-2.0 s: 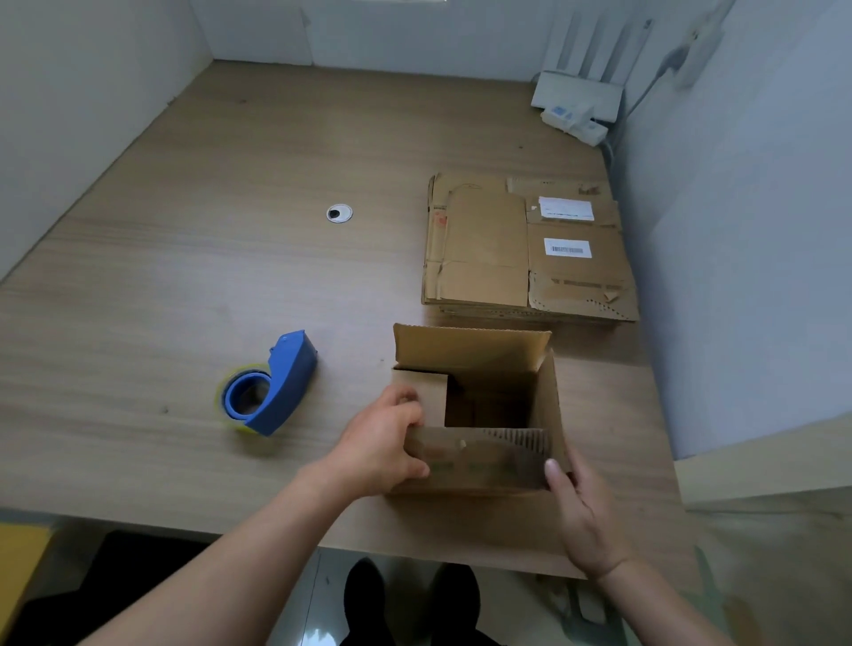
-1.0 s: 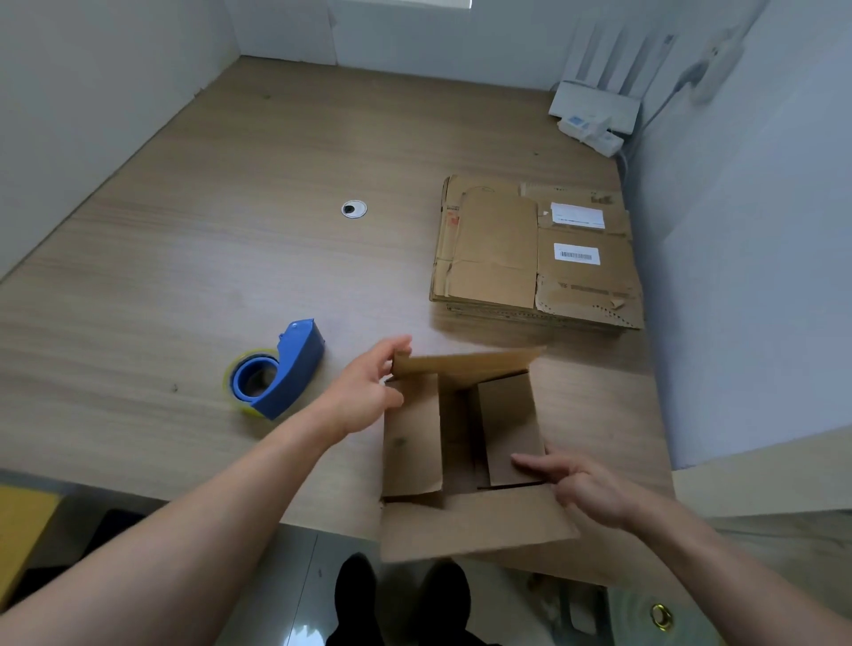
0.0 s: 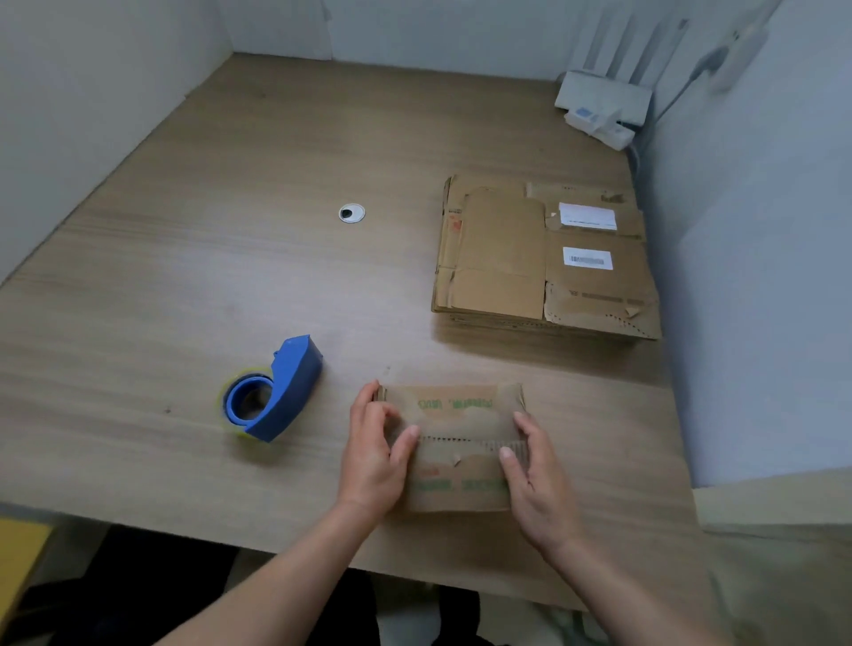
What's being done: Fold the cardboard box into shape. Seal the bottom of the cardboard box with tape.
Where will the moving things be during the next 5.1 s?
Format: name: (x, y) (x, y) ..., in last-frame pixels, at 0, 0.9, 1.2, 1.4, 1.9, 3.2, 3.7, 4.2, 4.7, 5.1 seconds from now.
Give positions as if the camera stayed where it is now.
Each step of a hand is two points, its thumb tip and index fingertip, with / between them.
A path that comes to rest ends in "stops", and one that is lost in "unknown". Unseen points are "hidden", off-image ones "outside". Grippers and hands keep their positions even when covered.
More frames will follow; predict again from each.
small brown cardboard box: (453, 448) (427, 429) (430, 428) (428, 429) (430, 440) (442, 440) (442, 440) (442, 440) (437, 437) (424, 431)
blue tape dispenser with tape roll: (274, 392) (272, 379) (272, 382) (299, 364) (426, 411) (417, 410) (418, 410) (421, 409) (418, 410) (351, 396)
left hand: (414, 428)/(400, 422) (306, 436)/(278, 398) (285, 409)/(269, 391) (301, 396)/(289, 364) (401, 450)/(413, 414) (385, 444)/(403, 404) (395, 434)/(408, 399) (401, 430)/(414, 396) (404, 430)/(421, 395) (331, 404)/(336, 390)
right hand: (500, 446)/(514, 414) (487, 414)/(494, 419) (488, 413)/(495, 421) (488, 412)/(496, 419) (496, 415)/(492, 416) (546, 437)/(538, 450) (539, 420)/(529, 437) (521, 426)/(515, 445) (513, 419)/(503, 447) (504, 425)/(494, 432)

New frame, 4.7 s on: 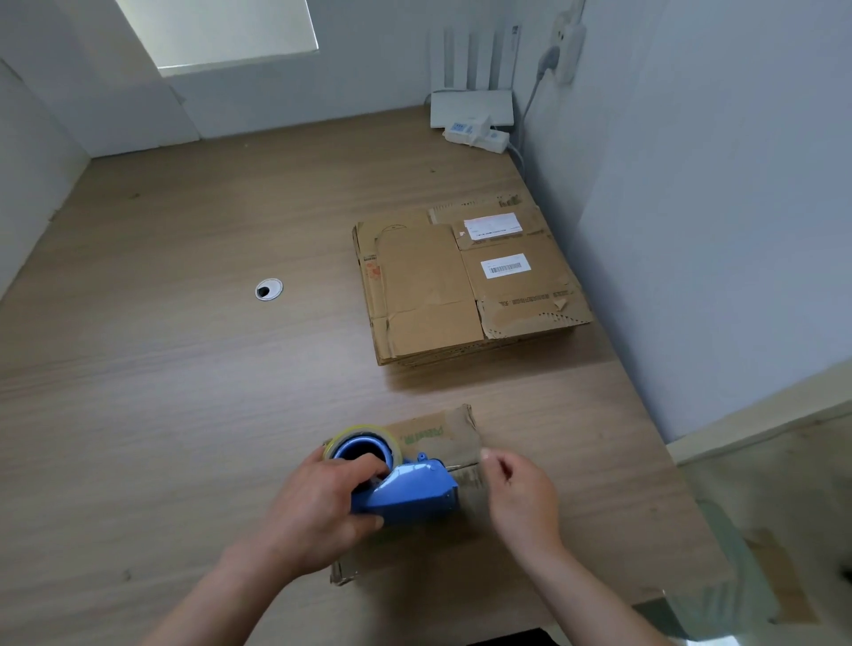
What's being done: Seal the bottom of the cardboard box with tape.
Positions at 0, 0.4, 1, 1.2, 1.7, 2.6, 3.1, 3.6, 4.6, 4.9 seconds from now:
small brown cardboard box: (421, 501) (409, 494) (415, 489) (415, 491) (418, 489) (377, 489) (405, 481) (421, 543) stops
blue tape dispenser with tape roll: (393, 484) (320, 501) (223, 548) (224, 545) (205, 541) (212, 520) (181, 541) (184, 525) (274, 519) (277, 522)
left hand: (386, 508)/(392, 464) (301, 517)/(302, 498) (201, 561)/(210, 548) (204, 552)/(210, 544) (193, 546)/(191, 542) (210, 508)/(189, 517) (176, 533)/(157, 542) (171, 520)/(159, 529) (245, 538)/(271, 494) (247, 536)/(276, 495)
right hand: (487, 451)/(487, 482) (482, 457)/(476, 465) (483, 458)/(482, 465) (477, 457)/(480, 462) (474, 455)/(478, 462) (370, 516)/(391, 431) (273, 561)/(312, 495) (308, 466)/(357, 421) (366, 455)/(333, 463) (351, 462)/(342, 469)

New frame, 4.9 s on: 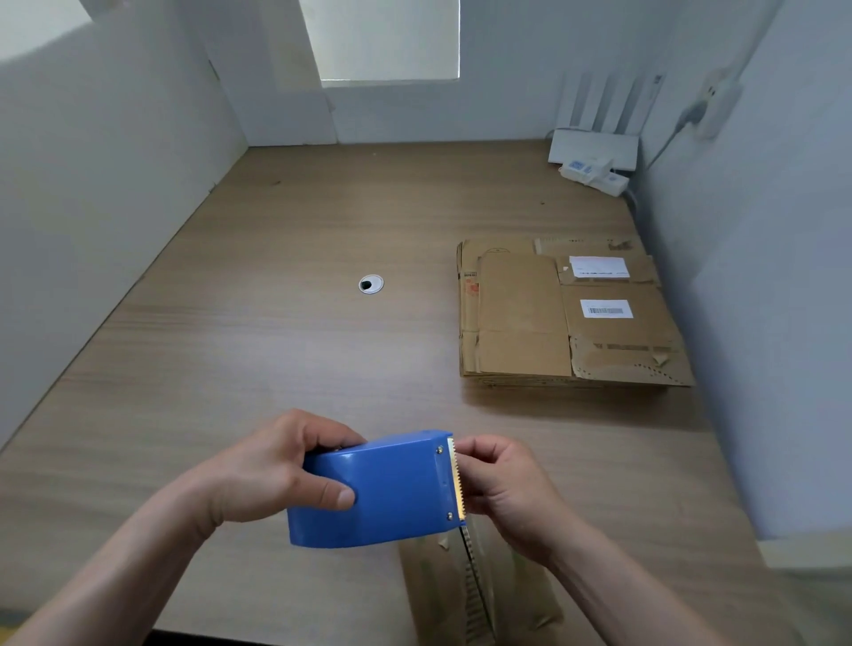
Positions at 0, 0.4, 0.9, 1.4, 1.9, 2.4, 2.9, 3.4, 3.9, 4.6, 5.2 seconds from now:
small brown cardboard box: (477, 566) (477, 566) (477, 566) (470, 543) (461, 544) (461, 546) (465, 549) (438, 549) stops
blue tape dispenser with tape roll: (377, 489) (318, 474) (324, 484) (330, 484) (265, 510) (305, 506) (298, 497) (294, 477) (275, 474) (299, 458) (291, 466)
left hand: (355, 493)/(376, 466) (306, 477)/(321, 459) (313, 483)/(326, 473) (321, 482)/(333, 475) (254, 509)/(266, 502) (314, 489)/(297, 492) (354, 484)/(355, 477) (289, 472)/(268, 482) (266, 470)/(247, 479) (299, 499)/(290, 475) (420, 449)/(404, 425)
right hand: (439, 457)/(429, 461) (500, 421)/(496, 428) (482, 434)/(488, 429) (497, 414)/(526, 392) (435, 483)/(440, 427) (433, 485)/(439, 428) (432, 483)/(441, 428) (410, 469)/(435, 407) (374, 456)/(408, 456) (468, 472)/(501, 436) (489, 471)/(504, 439)

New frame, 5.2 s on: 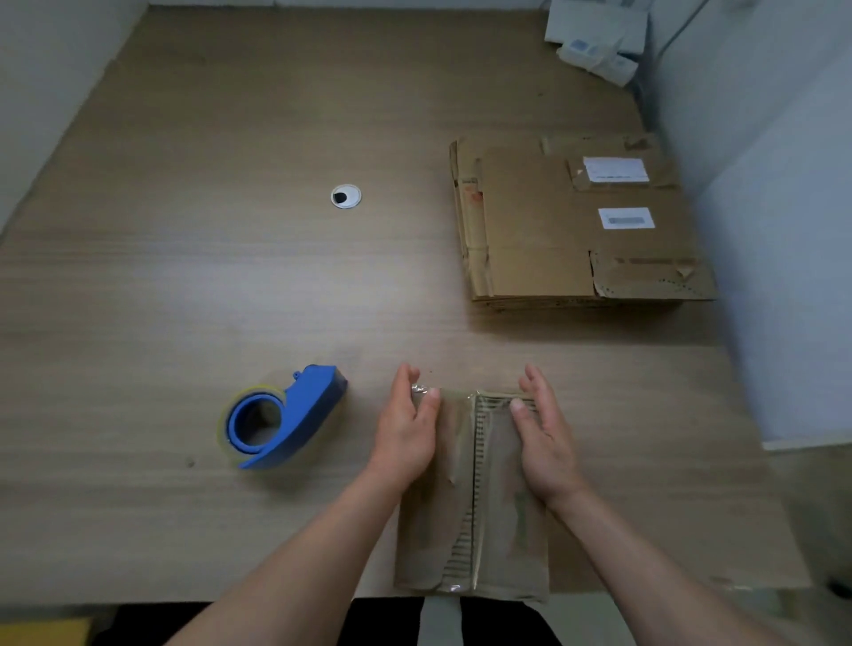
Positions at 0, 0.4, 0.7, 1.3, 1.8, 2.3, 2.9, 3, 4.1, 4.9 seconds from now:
small brown cardboard box: (474, 493) (468, 497) (466, 501) (472, 372) (476, 376) (483, 475) (483, 480) stops
blue tape dispenser with tape roll: (282, 417) (282, 417) (282, 417) (282, 417) (282, 417) (282, 417) (290, 411) (291, 409) (371, 388) (384, 380)
left hand: (436, 387)/(411, 361) (482, 401)/(475, 354) (484, 390)/(469, 400) (466, 449)/(441, 400) (448, 406)/(427, 412) (476, 384)/(456, 370) (322, 443)/(270, 412) (314, 435)/(273, 412) (338, 424)/(335, 400) (391, 362)/(362, 376)
right hand: (513, 403)/(525, 368) (538, 374)/(533, 361) (490, 383)/(502, 406) (523, 382)/(558, 334) (524, 378)/(549, 319) (517, 472)/(537, 427) (503, 418)/(533, 364) (493, 408)/(517, 349) (450, 377)/(447, 382) (525, 378)/(524, 392)

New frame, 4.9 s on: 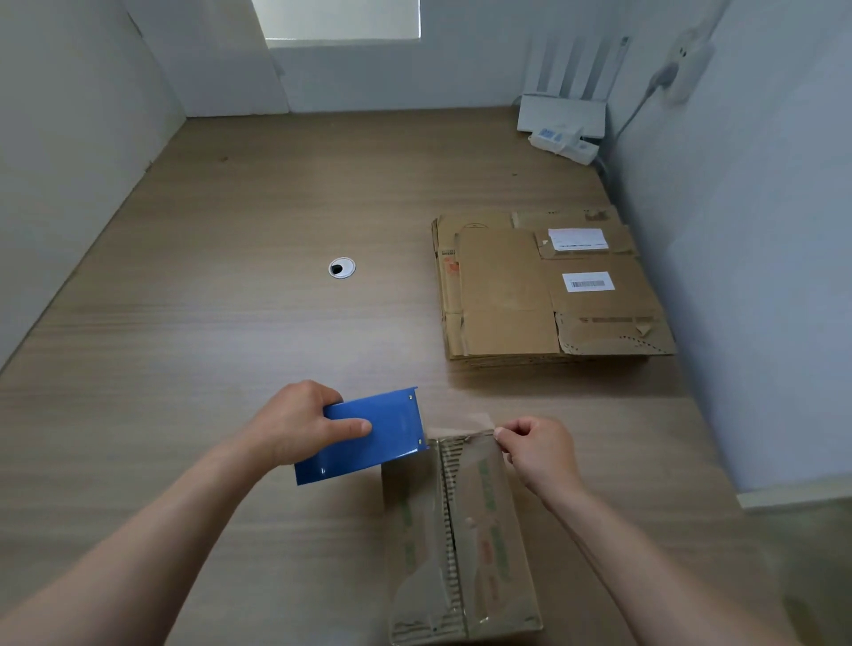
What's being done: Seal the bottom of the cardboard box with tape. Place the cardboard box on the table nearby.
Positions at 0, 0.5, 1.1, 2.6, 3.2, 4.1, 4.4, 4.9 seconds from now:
blue tape dispenser with tape roll: (361, 436) (363, 433) (300, 462) (284, 471) stops
left hand: (367, 419)/(341, 432) (372, 416)/(342, 428) (304, 444)/(274, 457) (411, 444)/(414, 448) (449, 434)/(437, 447) (414, 557)/(352, 502) (475, 640)/(400, 538) (435, 570)/(382, 509)
right hand: (495, 432)/(494, 446) (449, 471)/(463, 413) (440, 477)/(459, 418) (455, 449)/(456, 436) (470, 420)/(479, 453) (523, 532)/(538, 485) (505, 595)/(529, 541) (510, 509)/(498, 514)

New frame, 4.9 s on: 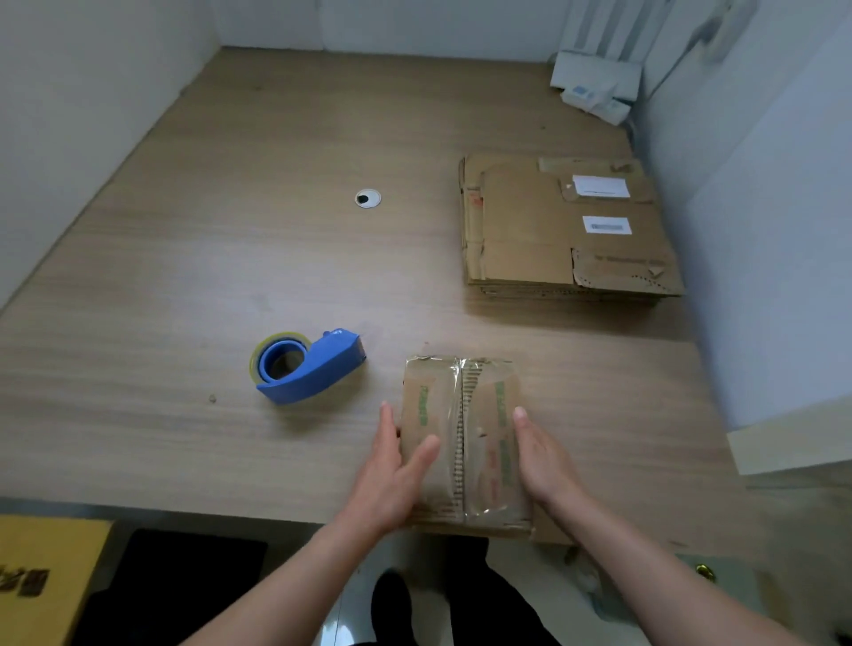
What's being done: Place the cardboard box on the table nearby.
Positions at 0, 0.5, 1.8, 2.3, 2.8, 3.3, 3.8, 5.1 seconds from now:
small brown cardboard box: (465, 442) (482, 386) (486, 406) (491, 395) (482, 395) (468, 398) (421, 357) outside
left hand: (445, 439)/(396, 400) (419, 349)/(432, 348) (444, 352)/(372, 373) (414, 383)/(391, 350) (404, 420)/(391, 348) (390, 438)/(404, 409) (342, 422)/(342, 378) unknown
right hand: (516, 405)/(502, 420) (589, 360)/(537, 369) (517, 391)/(535, 354) (569, 335)/(557, 349) (556, 403)/(607, 384) (510, 459)/(532, 408) (487, 422)/(473, 356) outside

